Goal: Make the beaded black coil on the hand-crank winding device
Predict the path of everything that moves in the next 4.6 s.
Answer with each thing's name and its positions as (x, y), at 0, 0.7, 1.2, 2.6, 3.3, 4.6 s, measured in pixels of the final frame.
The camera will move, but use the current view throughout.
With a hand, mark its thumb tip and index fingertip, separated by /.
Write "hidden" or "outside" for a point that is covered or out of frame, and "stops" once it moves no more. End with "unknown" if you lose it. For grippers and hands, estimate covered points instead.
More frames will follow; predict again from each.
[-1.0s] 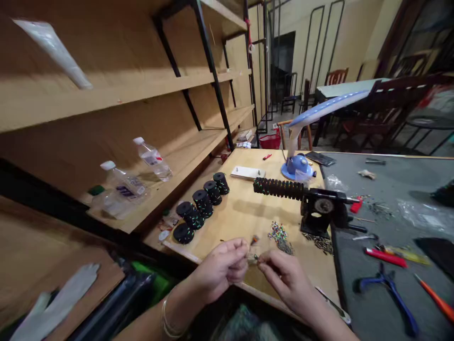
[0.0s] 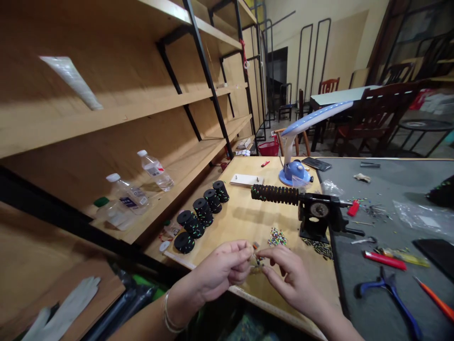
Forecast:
right hand: (267, 270)/(259, 258) (260, 264)/(257, 267) (265, 263)/(265, 270) (267, 261)/(263, 267) (264, 259)/(262, 265) (266, 261)/(261, 264)

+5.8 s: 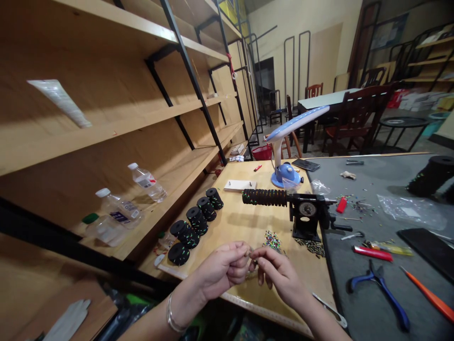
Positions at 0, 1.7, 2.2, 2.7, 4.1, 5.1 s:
black crank handle of the winding device: (343, 227) (343, 227) (341, 232) (351, 215) (342, 201) (340, 204)
right hand: (259, 259)/(253, 260) (349, 244)/(345, 234) (350, 237)/(344, 231) (356, 217)/(354, 211) (346, 205)/(344, 200) (342, 205)/(339, 203)

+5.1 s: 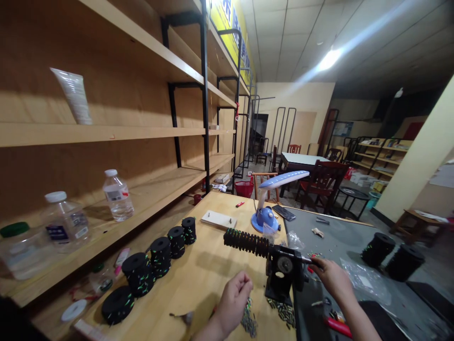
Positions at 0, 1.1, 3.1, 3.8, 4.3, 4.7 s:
black crank handle of the winding device: (312, 262) (312, 298) (316, 292) stops
left hand: (253, 282)/(248, 290) (252, 263)/(251, 274) (260, 238)/(257, 240) stops
right hand: (313, 264)/(310, 260) (315, 300)/(311, 294) (314, 334)/(312, 325) (256, 294)/(254, 302) (260, 297)/(254, 301) (259, 302)/(255, 305)

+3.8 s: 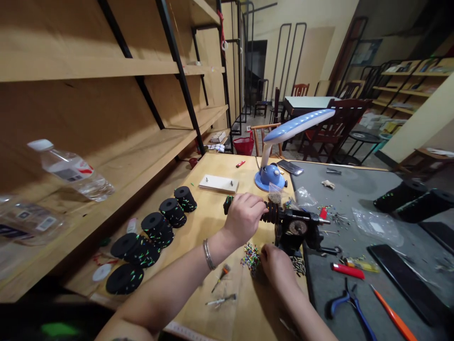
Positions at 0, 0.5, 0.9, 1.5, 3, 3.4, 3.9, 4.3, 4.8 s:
left hand: (267, 207)/(264, 208) (266, 208)/(264, 209) (265, 208)/(263, 210) (263, 206)/(263, 210) (261, 207)/(262, 210) (261, 207)/(261, 210) (263, 205)/(264, 209) (265, 210)/(270, 211) (258, 208)/(262, 210)
right hand: (265, 250)/(264, 255) (269, 252)/(263, 253) (269, 254)/(265, 256) (287, 239)/(284, 241) (268, 206)/(271, 210) (267, 206)/(269, 209) (273, 204)/(270, 205) stops

